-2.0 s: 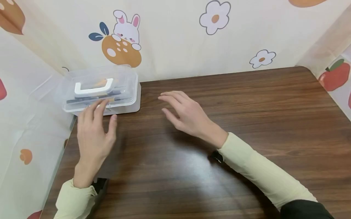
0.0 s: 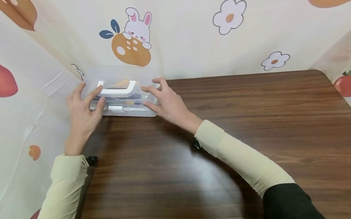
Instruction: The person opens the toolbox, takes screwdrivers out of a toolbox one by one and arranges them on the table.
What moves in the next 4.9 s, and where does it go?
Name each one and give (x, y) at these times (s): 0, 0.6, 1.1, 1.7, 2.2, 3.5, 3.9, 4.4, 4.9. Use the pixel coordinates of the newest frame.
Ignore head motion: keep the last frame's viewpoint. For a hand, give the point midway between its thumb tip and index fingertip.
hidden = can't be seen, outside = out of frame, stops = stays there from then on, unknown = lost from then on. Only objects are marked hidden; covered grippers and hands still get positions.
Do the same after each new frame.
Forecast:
clear plastic toolbox with white base: (121, 93) (142, 98) (164, 104) (189, 110) (209, 118) (234, 127) stops
left hand: (101, 93) (121, 95) (142, 98) (166, 101) (185, 102) (212, 106) (204, 99) (200, 118) (200, 123)
right hand: (142, 96) (163, 109) (182, 123) (201, 141) (214, 156) (253, 108) (252, 109) stops

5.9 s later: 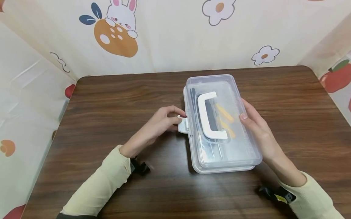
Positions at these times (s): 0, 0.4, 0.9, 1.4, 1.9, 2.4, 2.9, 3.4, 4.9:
clear plastic toolbox with white base: (222, 123) (222, 123) (222, 124) (222, 123) (221, 124) (221, 124) (222, 123) (228, 123) (251, 123)
left hand: (184, 118) (181, 123) (184, 123) (186, 121) (186, 121) (185, 118) (187, 110) (189, 112) (189, 113)
right hand: (242, 106) (242, 106) (241, 106) (240, 109) (212, 149) (213, 150) (222, 150) (246, 146) (315, 137)

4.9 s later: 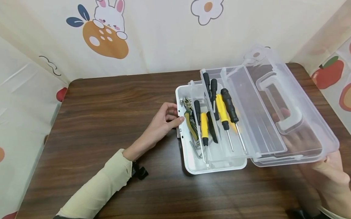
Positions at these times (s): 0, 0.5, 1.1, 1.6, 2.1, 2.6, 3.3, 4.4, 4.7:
right hand: (304, 134) (325, 139) (308, 148) (302, 148) (300, 148) (299, 146) (301, 144) (317, 130) (317, 131)

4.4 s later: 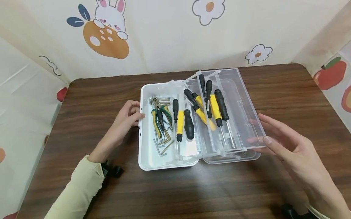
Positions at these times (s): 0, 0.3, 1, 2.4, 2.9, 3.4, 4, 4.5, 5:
screwdriver with thick black handle: (188, 119) (188, 119) (188, 119) hidden hidden (187, 116) (142, 97) (118, 104) (119, 113)
left hand: (141, 110) (142, 109) (150, 106) (195, 136) (195, 137) (188, 127) (149, 113) (124, 107) (124, 114)

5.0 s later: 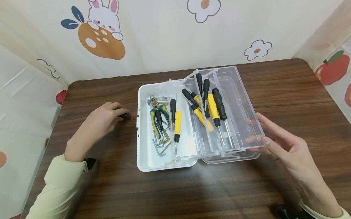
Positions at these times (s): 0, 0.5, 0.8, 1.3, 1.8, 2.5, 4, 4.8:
yellow-handled screwdriver with black collar: (177, 131) (177, 131) (177, 131) (177, 131) (177, 131) (177, 131) (180, 119) (136, 114)
left hand: (122, 115) (124, 116) (125, 116) (130, 112) (153, 116) (177, 126) (171, 116) (128, 115)

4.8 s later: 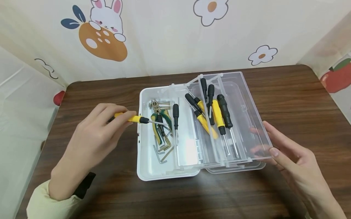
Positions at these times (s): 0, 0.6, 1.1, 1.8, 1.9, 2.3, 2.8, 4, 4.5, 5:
yellow-handled screwdriver with black collar: (138, 119) (111, 127) (113, 136) (114, 140) (115, 140) (115, 141) (115, 141) hidden hidden hidden
left hand: (130, 120) (102, 130) (106, 139) (109, 143) (109, 143) (109, 142) (112, 135) (167, 118) (179, 117) (181, 117)

